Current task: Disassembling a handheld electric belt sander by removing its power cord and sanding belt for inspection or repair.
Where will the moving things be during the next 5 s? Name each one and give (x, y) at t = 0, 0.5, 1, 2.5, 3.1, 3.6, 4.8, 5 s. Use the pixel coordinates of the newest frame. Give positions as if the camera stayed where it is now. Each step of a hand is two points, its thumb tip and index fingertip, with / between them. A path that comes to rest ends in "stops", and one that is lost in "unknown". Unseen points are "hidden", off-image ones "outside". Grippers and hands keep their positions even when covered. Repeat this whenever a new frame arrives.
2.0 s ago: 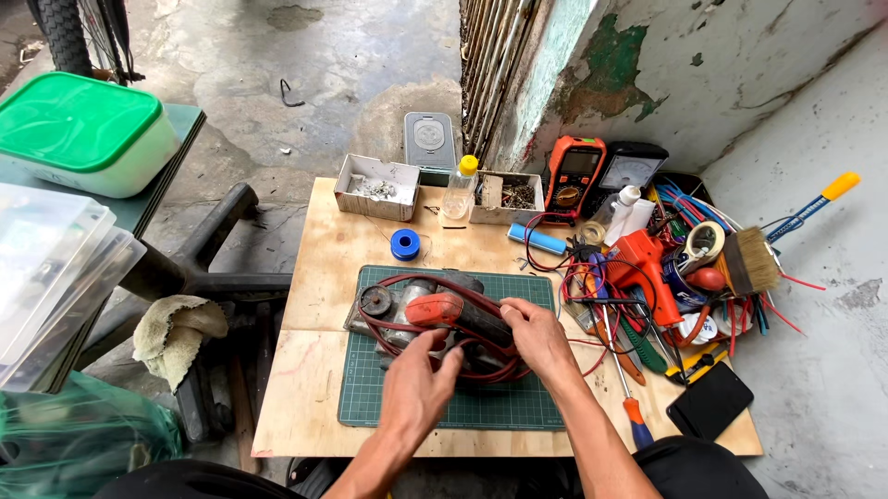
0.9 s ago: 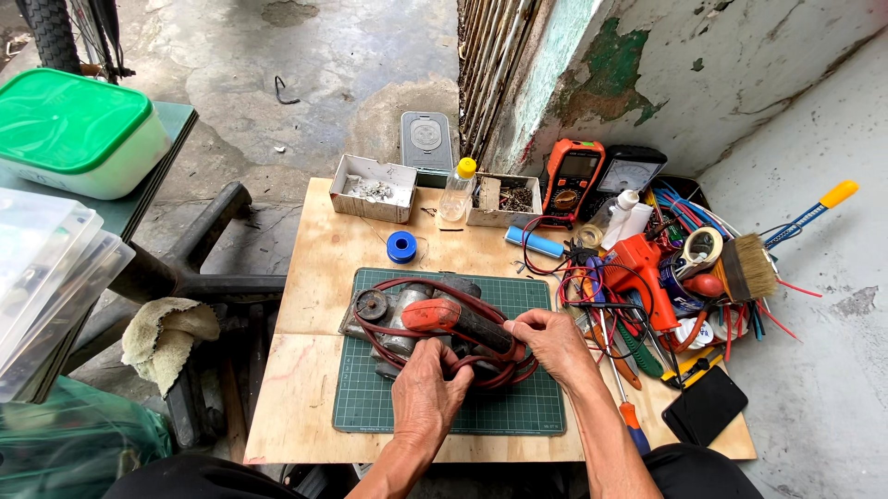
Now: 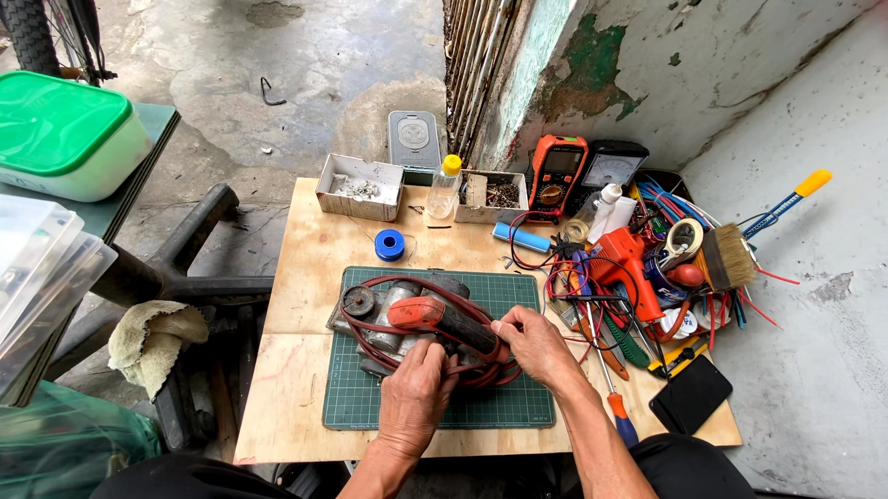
grey and orange electric sander with red cord: (419, 330) (407, 331) (420, 336) (425, 314) (442, 328) (426, 341) (446, 325) (452, 330)
blue solder spool: (390, 245) (390, 245) (390, 245) (390, 245) (390, 245) (390, 245) (508, 192) (512, 184)
left hand: (455, 360)/(439, 367) (456, 400)/(449, 398) (423, 378)/(420, 352) (409, 337)/(433, 352) (433, 343)/(424, 359) (383, 252)/(391, 292) (513, 201)/(505, 176) (515, 191)/(506, 183)
right hand: (494, 323)/(503, 340) (443, 344)/(434, 310) (497, 343)/(477, 319) (478, 315)/(485, 315) (492, 338)/(499, 338) (479, 320)/(489, 343) (492, 332)/(480, 342) (489, 341)/(479, 351)

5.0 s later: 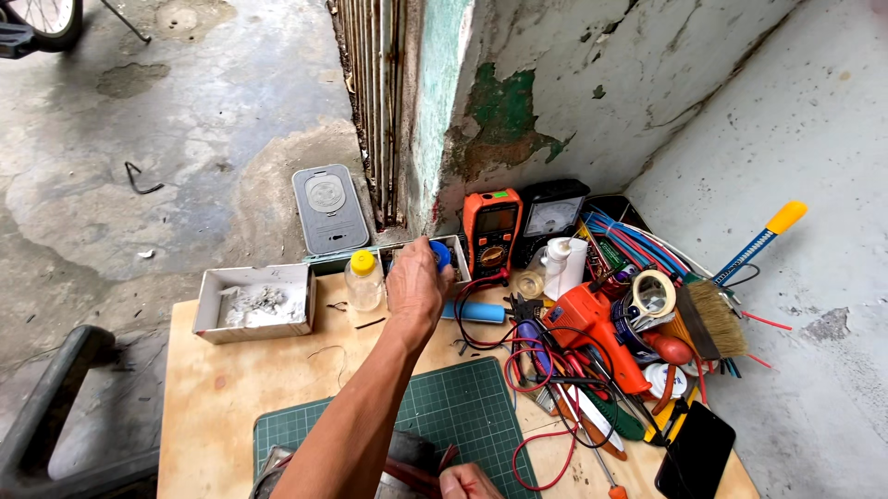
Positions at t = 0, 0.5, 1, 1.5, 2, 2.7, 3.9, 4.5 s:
grey and orange electric sander with red cord: (402, 471) outside outside outside outside outside outside outside
blue solder spool: (438, 256) (421, 265) stops
left hand: (443, 268)/(430, 261) (301, 356)/(290, 331) outside outside outside outside outside outside
right hand: (450, 474)/(441, 491) (426, 473)/(426, 480) outside outside outside outside outside outside

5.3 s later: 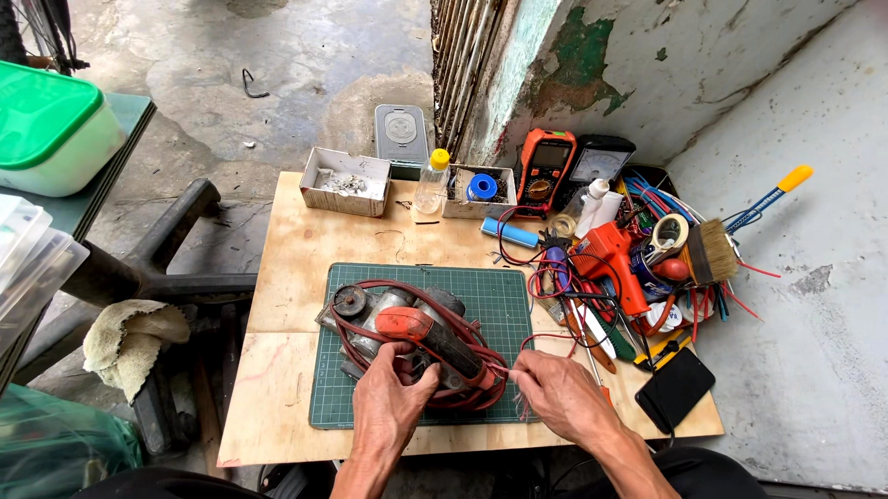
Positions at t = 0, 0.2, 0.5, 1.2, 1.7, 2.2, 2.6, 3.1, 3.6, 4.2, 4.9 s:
left hand: (437, 368)/(417, 355) (440, 375)/(423, 367) (444, 372)/(433, 352) (418, 380)/(410, 374) (422, 369)/(411, 352) (434, 392)/(429, 382) (436, 404)/(431, 403) (437, 432)/(431, 399) (445, 423)/(427, 411) (447, 394)/(425, 373) (415, 373)/(407, 384)
right hand: (512, 372)/(528, 387) (519, 373)/(522, 387) (494, 350)/(485, 345) (482, 345)/(487, 359) (498, 394)/(503, 387) (521, 397)/(521, 387) (535, 384)/(522, 360) (497, 386)/(492, 380) (527, 368)/(516, 362) (491, 349)/(479, 322) (466, 339)/(455, 321)

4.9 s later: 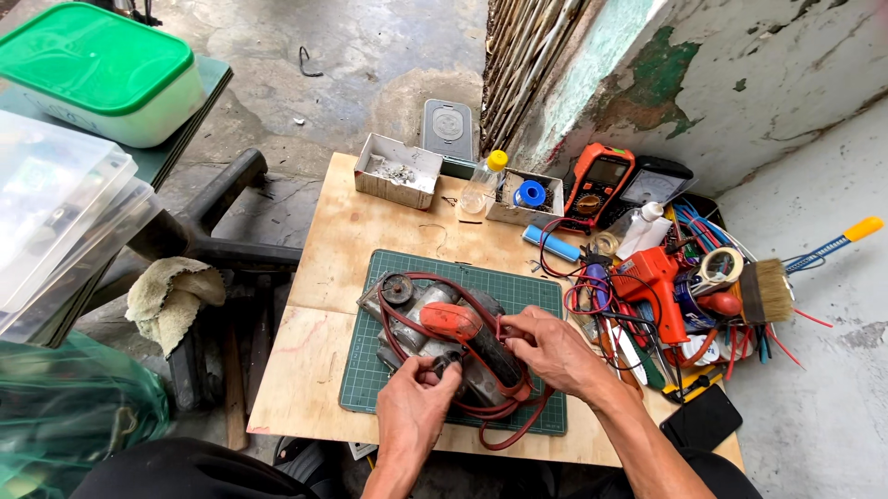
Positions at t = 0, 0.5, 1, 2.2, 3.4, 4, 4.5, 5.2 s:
left hand: (458, 366)/(446, 376) (455, 387)/(448, 339) (463, 363)/(429, 346) (452, 355)/(436, 340) (452, 361)/(443, 348) (449, 363)/(439, 357) (454, 368)/(440, 363) (447, 365)/(440, 353)
right hand: (509, 340)/(497, 321) (496, 335)/(484, 339) (488, 317)/(487, 322) (504, 310)/(498, 309) (513, 324)/(506, 329) (518, 343)/(511, 347) (507, 309)/(509, 321) (516, 345)/(517, 362)

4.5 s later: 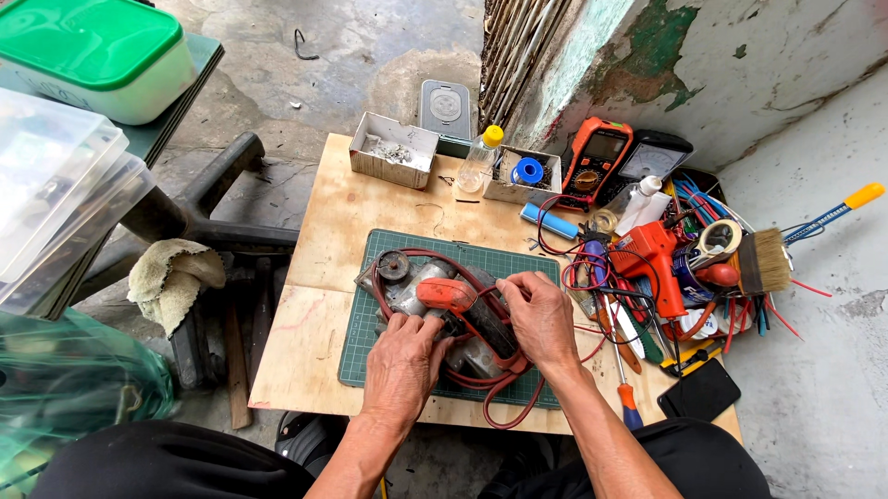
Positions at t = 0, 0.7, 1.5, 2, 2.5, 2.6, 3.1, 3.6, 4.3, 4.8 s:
grey and orange electric sander with red cord: (444, 315) (446, 318) (447, 315) (439, 309) (450, 313) (452, 314) (469, 314) (472, 313) (459, 312) (459, 314)
left hand: (449, 341)/(435, 337) (442, 338)/(435, 327) (445, 346)/(433, 334) (391, 309)/(366, 305) (432, 296)/(392, 244) (434, 295)/(403, 245) (460, 321)/(437, 263) (460, 322)/(443, 260) (474, 326)/(481, 304) (479, 311)/(466, 301)
right hand: (501, 282)/(503, 295) (511, 319)/(512, 335) (483, 332)/(495, 309) (454, 322)/(469, 305) (486, 292)/(483, 318) (490, 293)/(495, 324) (518, 300)/(519, 276) (528, 265)/(493, 287) (503, 263)/(497, 286) (502, 267)/(503, 302)

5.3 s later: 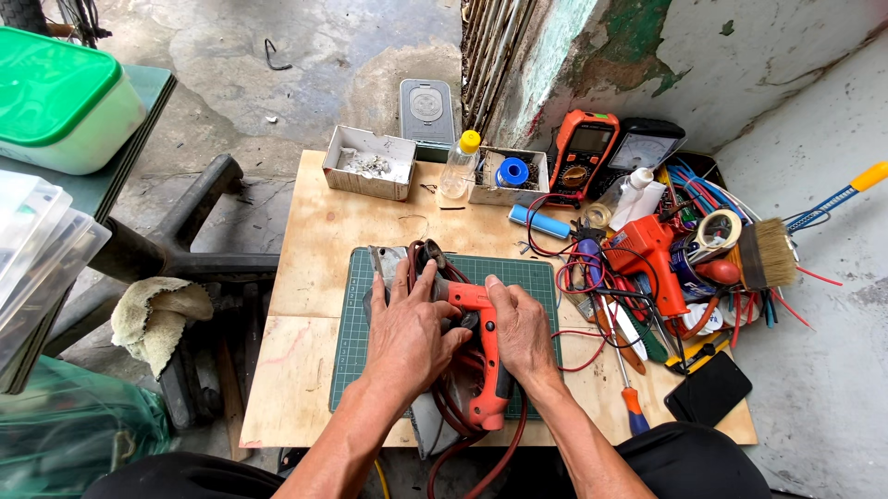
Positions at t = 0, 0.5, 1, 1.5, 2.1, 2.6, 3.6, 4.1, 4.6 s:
grey and orange electric sander with red cord: (450, 335) (445, 336) (433, 338) (434, 342) (427, 349) (409, 365) (409, 349) stops
left hand: (469, 336)/(457, 319) (465, 336)/(453, 322) (458, 347)/(451, 342) (463, 351)/(446, 321) (461, 364)/(438, 348) (387, 388)/(377, 363) (359, 376)/(361, 358) (395, 376)/(384, 351) (414, 378)/(398, 360)
right hand: (490, 279)/(495, 318) (478, 280)/(490, 317) (463, 275)/(483, 310) (464, 277)/(482, 310) (439, 282)/(465, 314) (417, 311)/(445, 326) (440, 309)/(433, 305) (473, 368)/(467, 364) (467, 339)/(470, 342)

